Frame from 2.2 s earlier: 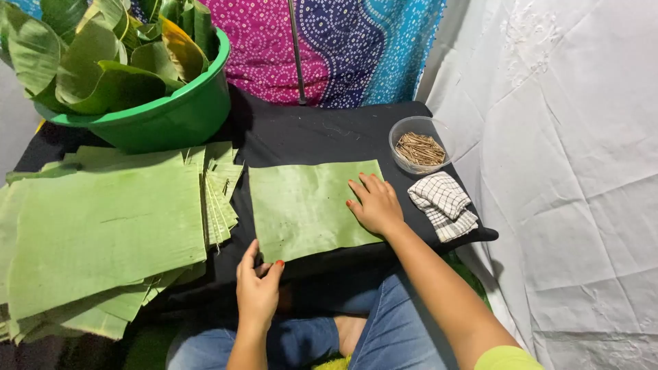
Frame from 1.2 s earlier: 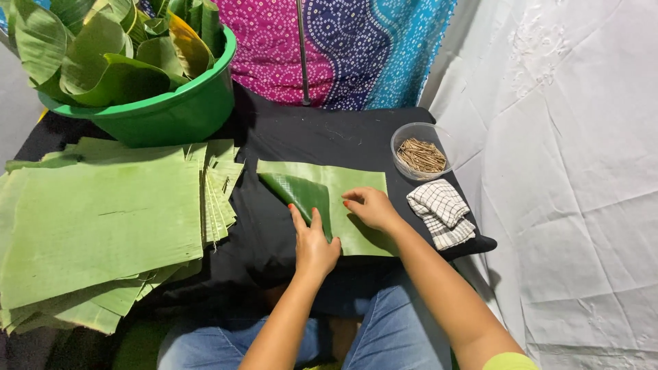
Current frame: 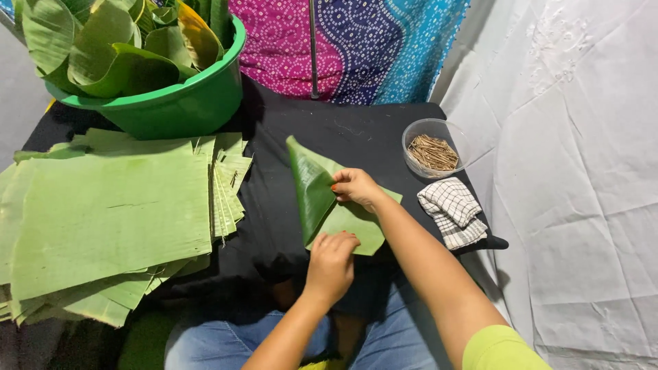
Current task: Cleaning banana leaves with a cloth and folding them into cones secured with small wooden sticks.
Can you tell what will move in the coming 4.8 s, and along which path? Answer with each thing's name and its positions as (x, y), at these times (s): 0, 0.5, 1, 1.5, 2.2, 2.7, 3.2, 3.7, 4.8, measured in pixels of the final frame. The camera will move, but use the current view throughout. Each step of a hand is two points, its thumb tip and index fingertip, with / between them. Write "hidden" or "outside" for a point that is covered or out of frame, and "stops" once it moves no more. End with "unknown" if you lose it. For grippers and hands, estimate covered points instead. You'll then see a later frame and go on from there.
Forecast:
banana leaf piece: (327, 203) (330, 204) (326, 207) (331, 207) (343, 210) (347, 252) (373, 248) (338, 180) (366, 160)
left hand: (350, 253)/(357, 243) (290, 235)/(299, 234) (273, 205)/(276, 212) (283, 206)/(280, 203) (307, 232)/(307, 197) (293, 293)/(301, 275) (309, 299)/(325, 297) (334, 248)/(328, 241) (364, 206)/(362, 187)
right hand: (333, 188)/(330, 184) (342, 213)/(345, 208) (343, 218)/(349, 217) (347, 219)/(349, 217) (347, 223)/(352, 226) (362, 207)/(365, 210) (380, 198)/(381, 205) (402, 172)/(395, 161) (356, 207)/(361, 185)

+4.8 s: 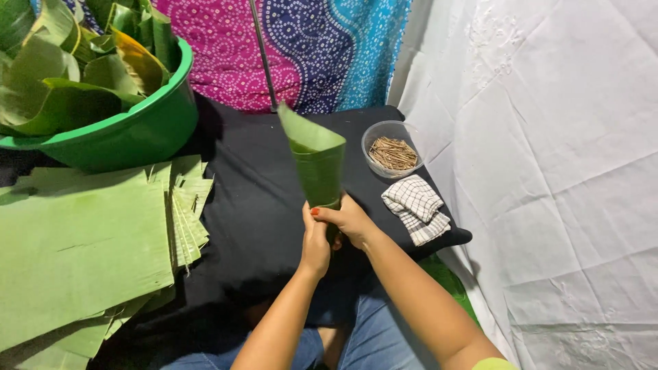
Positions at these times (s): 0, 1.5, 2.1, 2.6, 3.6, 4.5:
banana leaf piece: (319, 170) (295, 174) stops
left hand: (322, 215)/(320, 196) (310, 209)/(312, 204) stops
right hand: (312, 218)/(318, 195) (391, 161)/(397, 161) (395, 156)/(392, 158) (389, 162)/(393, 164) (378, 156)/(365, 138) (331, 207)/(325, 208)

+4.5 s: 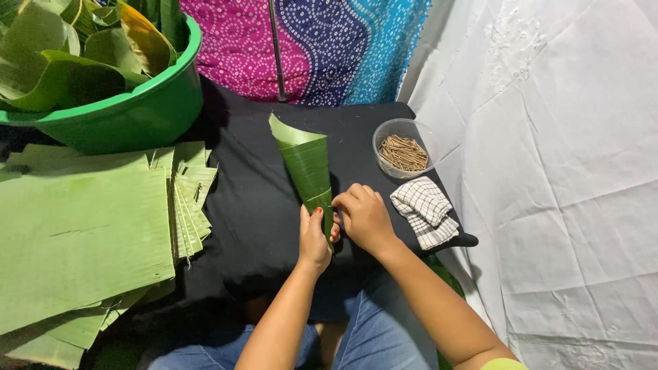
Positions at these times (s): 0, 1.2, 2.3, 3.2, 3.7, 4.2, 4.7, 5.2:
banana leaf piece: (307, 172) (312, 171) (323, 172) (332, 175) (329, 172) (333, 169) (292, 161) (178, 77)
left hand: (318, 208)/(321, 200) (322, 208)/(324, 198) (326, 211)/(325, 190) (329, 212)/(331, 193) (330, 215)/(332, 194) (357, 229)/(342, 206) (302, 217)/(293, 192) (197, 158)/(149, 106)
right hand: (342, 205)/(337, 206) (341, 209)/(341, 208) (342, 205)/(339, 207) (345, 209)/(343, 206) (340, 209)/(340, 206) (327, 214)/(338, 178) (284, 224)/(298, 180) (183, 151)/(197, 84)

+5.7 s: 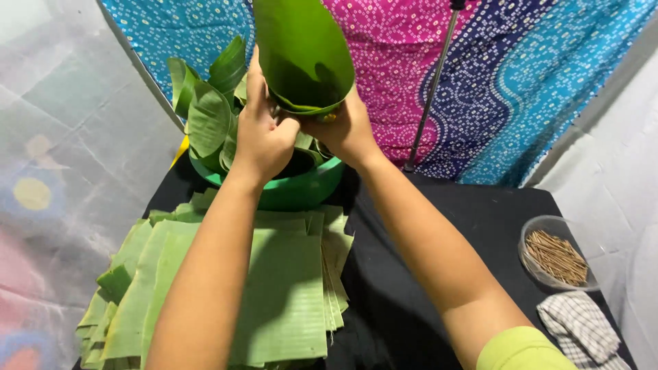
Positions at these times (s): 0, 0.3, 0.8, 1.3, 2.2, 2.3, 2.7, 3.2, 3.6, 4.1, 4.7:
banana leaf piece: (304, 67) (303, 89) (308, 105) (314, 104) (303, 124) (306, 119) (316, 119) (323, 127) stops
banana leaf piece: (257, 296) (257, 296) (257, 296) (257, 296) (257, 296) (257, 296) (257, 296) (257, 296) (257, 296) (250, 280) (300, 316)
dark green banana leaf cone: (296, 164) (296, 164) (296, 164) (296, 164) (275, 150) (272, 136) (278, 116) (277, 142) stops
pale green banana leaf cone: (258, 140) (258, 140) (258, 118) (255, 85) (224, 127) stops
left hand: (287, 123)/(262, 45) (290, 134)/(290, 73) (278, 150)/(298, 107) (270, 114)/(281, 62) (290, 173)/(285, 172) (285, 165)/(284, 162) (287, 144)/(290, 145) (258, 174)/(250, 150) (187, 269)/(173, 255) (189, 329)/(166, 315) (236, 369)/(231, 352)
right hand: (297, 125)/(322, 63) (299, 137)/(320, 98) (315, 137)/(326, 105) (331, 145)/(335, 104) (327, 153)/(324, 148) (328, 153)/(326, 147) (326, 157)/(328, 153) (322, 175)/(333, 142) (324, 231)/(324, 208) (330, 298)/(327, 269) (384, 323)/(380, 296)

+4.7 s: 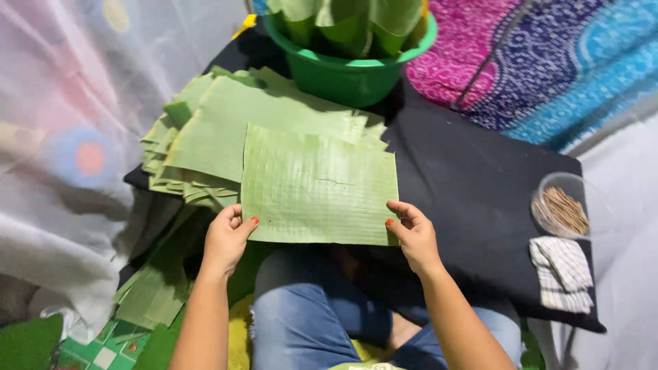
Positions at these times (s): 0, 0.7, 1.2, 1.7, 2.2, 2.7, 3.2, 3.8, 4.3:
banana leaf piece: (321, 188) (441, 241) (446, 237) (451, 234) (438, 230) (455, 241) (443, 240) stops
white checkered cloth: (561, 272) (561, 272) (553, 277) (397, 226) (500, 253) (410, 208) (484, 217) (452, 182) (534, 272)
left hand: (256, 221)/(254, 209) (372, 247)/(373, 228) (376, 238)/(378, 228) (376, 241)/(374, 234) (375, 242)/(378, 227) (377, 243)/(380, 226) (380, 247)/(384, 229) (379, 247)/(382, 228) (373, 247)/(377, 229)
right hand: (385, 224)/(388, 204) (504, 284)/(509, 268) (542, 296)/(553, 287) (396, 249)/(390, 224) (499, 277)/(493, 253) (427, 230)/(426, 211) (483, 236)/(480, 223) (452, 198)/(445, 183) (528, 293)/(523, 272)

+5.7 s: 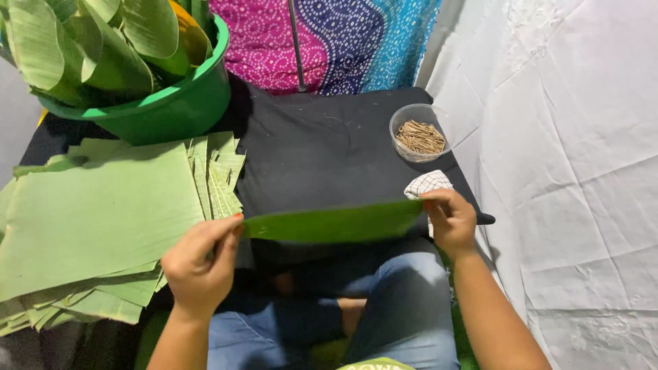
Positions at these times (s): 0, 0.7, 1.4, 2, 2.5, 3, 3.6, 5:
banana leaf piece: (332, 223) (324, 184) (323, 182) (323, 182) (324, 181) (319, 183) (321, 184) (327, 183)
white checkered cloth: (427, 186) (427, 186) (427, 186) (393, 157) (293, 196) (367, 171) (334, 166) (303, 169)
left hand: (237, 230)/(237, 218) (260, 159)/(262, 156) (276, 212)/(264, 191) (269, 239)/(268, 226) (270, 243)/(267, 229) stops
right hand: (425, 203)/(424, 199) (385, 148)/(380, 144) (389, 169)/(379, 154) (402, 179)/(397, 158) (307, 216)/(292, 207) (382, 186)/(370, 175) (350, 184)/(338, 170) (319, 186)/(303, 175)

